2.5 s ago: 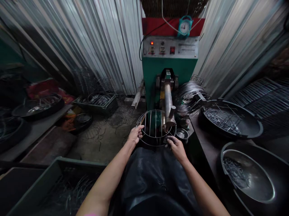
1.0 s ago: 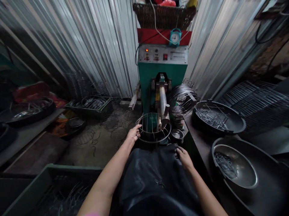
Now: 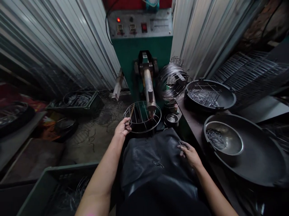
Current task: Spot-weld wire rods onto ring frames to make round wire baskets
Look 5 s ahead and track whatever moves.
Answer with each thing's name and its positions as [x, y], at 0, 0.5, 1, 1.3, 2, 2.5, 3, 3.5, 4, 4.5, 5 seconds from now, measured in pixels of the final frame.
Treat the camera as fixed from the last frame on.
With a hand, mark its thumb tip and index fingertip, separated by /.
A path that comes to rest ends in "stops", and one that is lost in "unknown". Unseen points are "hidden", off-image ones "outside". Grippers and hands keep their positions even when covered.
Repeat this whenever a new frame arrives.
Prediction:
left hand: [131, 118]/[126, 121] [131, 119]/[127, 122] [132, 118]/[127, 122] [131, 117]/[126, 121] [132, 118]/[127, 122] [132, 118]/[127, 122] [133, 117]/[128, 121] [132, 117]/[128, 122] [131, 118]/[127, 123] [122, 120]/[125, 125] [130, 119]/[126, 122]
right hand: [180, 146]/[179, 142] [177, 142]/[175, 141] [155, 125]/[153, 125] [153, 122]/[153, 122] [154, 124]/[154, 124] [154, 124]/[154, 124] [154, 122]/[154, 122] [154, 120]/[154, 121] [154, 120]/[154, 120] [175, 137]/[173, 136] [175, 142]/[174, 139]

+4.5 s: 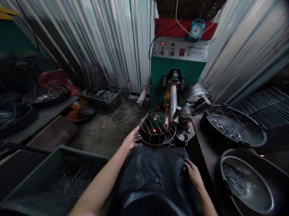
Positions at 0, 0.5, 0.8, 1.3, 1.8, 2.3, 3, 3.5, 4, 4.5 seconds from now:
left hand: [140, 126]/[140, 131] [146, 127]/[141, 129] [145, 128]/[141, 129] [146, 132]/[140, 133] [149, 130]/[142, 132] [152, 128]/[144, 130] [151, 128]/[146, 130] [149, 124]/[143, 127] stops
right hand: [185, 161]/[183, 158] [185, 167]/[183, 162] [185, 165]/[185, 164] [188, 166]/[187, 166] [179, 170]/[179, 169] [183, 167]/[183, 165] [187, 153]/[185, 149] [168, 138]/[167, 138] stops

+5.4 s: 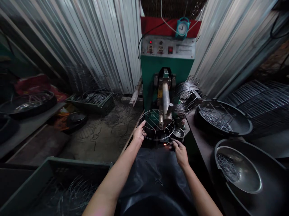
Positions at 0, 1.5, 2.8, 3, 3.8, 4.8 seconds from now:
left hand: [146, 122]/[141, 127] [149, 122]/[143, 126] [129, 141]/[133, 145] [124, 148]/[126, 151] [148, 125]/[144, 129] [148, 129]/[142, 132]
right hand: [173, 141]/[171, 139] [164, 134]/[162, 134] [204, 174]/[202, 169] [251, 189]/[248, 186] [161, 140]/[165, 135] outside

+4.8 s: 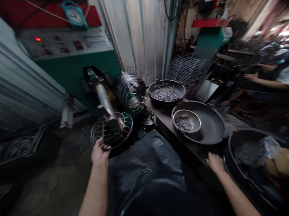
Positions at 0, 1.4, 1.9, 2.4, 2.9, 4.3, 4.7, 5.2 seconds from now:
dark metal hand tool: hidden [152, 140] [169, 142] [205, 161] hidden hidden hidden hidden
left hand: [105, 138]/[100, 144] [102, 135]/[99, 142] [103, 135]/[100, 142] [94, 155]/[101, 154] [99, 167]/[101, 167] [97, 170]/[96, 169] [99, 170]/[97, 168] [101, 168]/[99, 167]
right hand: [206, 158]/[205, 155] [148, 139]/[147, 137] [169, 145]/[168, 142] [210, 164]/[206, 160] [189, 138]/[187, 136] [177, 122]/[177, 119] [176, 121]/[176, 120] [179, 118]/[178, 118]

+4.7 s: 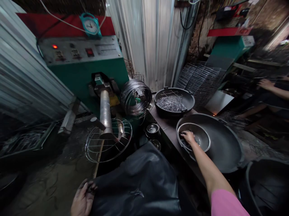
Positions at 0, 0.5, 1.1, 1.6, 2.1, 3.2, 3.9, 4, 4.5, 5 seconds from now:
right hand: [182, 134]/[181, 133] [185, 132]/[184, 132] [184, 138]/[184, 137] [183, 139]/[182, 139] [182, 140]/[183, 136] [191, 132]/[190, 133] [184, 138]/[186, 139] [185, 139]/[186, 139] [169, 155]/[167, 153] [158, 166]/[158, 165]

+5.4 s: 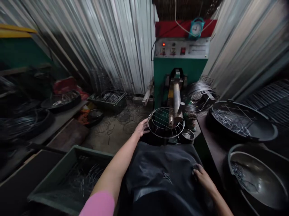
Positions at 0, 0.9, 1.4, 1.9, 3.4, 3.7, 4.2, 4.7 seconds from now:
left hand: [147, 119]/[148, 122] [156, 124]/[151, 126] [159, 125]/[152, 126] [158, 125]/[151, 124] [152, 121]/[150, 126] [154, 118]/[151, 120] [154, 121]/[150, 122] [155, 121]/[150, 121]
right hand: [194, 169]/[192, 167] [196, 171]/[195, 169] [178, 138]/[177, 137] [174, 134]/[172, 134] [190, 160]/[188, 158] [190, 159]/[189, 158] [187, 145]/[186, 145] [173, 136]/[172, 136]

